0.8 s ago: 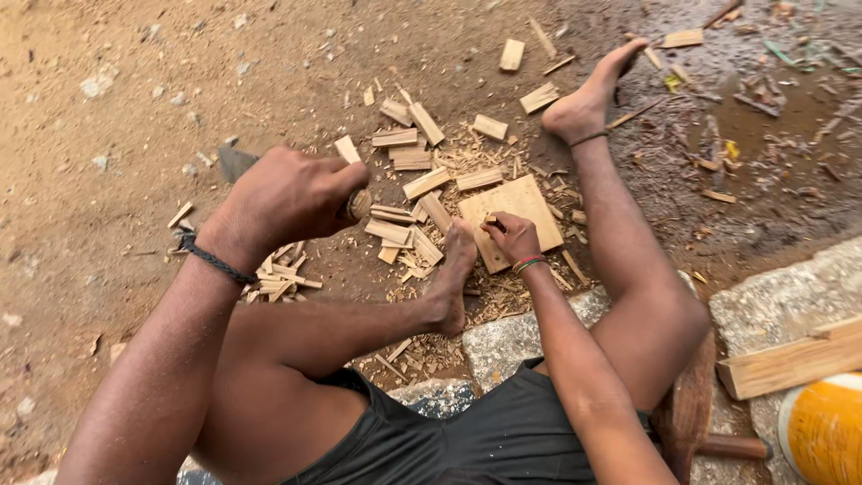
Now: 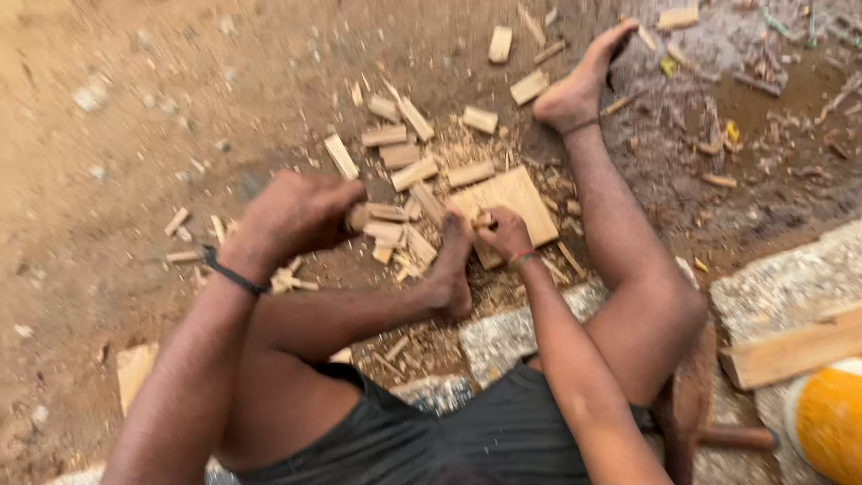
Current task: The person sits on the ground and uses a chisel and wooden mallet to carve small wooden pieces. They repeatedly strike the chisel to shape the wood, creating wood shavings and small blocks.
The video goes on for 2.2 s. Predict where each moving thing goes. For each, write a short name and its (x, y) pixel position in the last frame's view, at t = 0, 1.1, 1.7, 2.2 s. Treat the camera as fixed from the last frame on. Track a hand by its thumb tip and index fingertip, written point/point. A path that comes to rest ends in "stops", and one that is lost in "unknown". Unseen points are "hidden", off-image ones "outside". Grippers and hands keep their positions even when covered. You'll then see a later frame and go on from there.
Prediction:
wooden-handled knife: (354, 217) (340, 222) (341, 221) (411, 186)
small wooden piece: (482, 218) (476, 206) (482, 213) (529, 190)
left hand: (362, 218)/(350, 203) (348, 218)/(332, 210) (347, 224)/(333, 207) (416, 175)/(401, 174)
right hand: (480, 227)/(484, 212) (480, 216)/(476, 204) (483, 221)/(471, 213) (527, 197)/(529, 181)

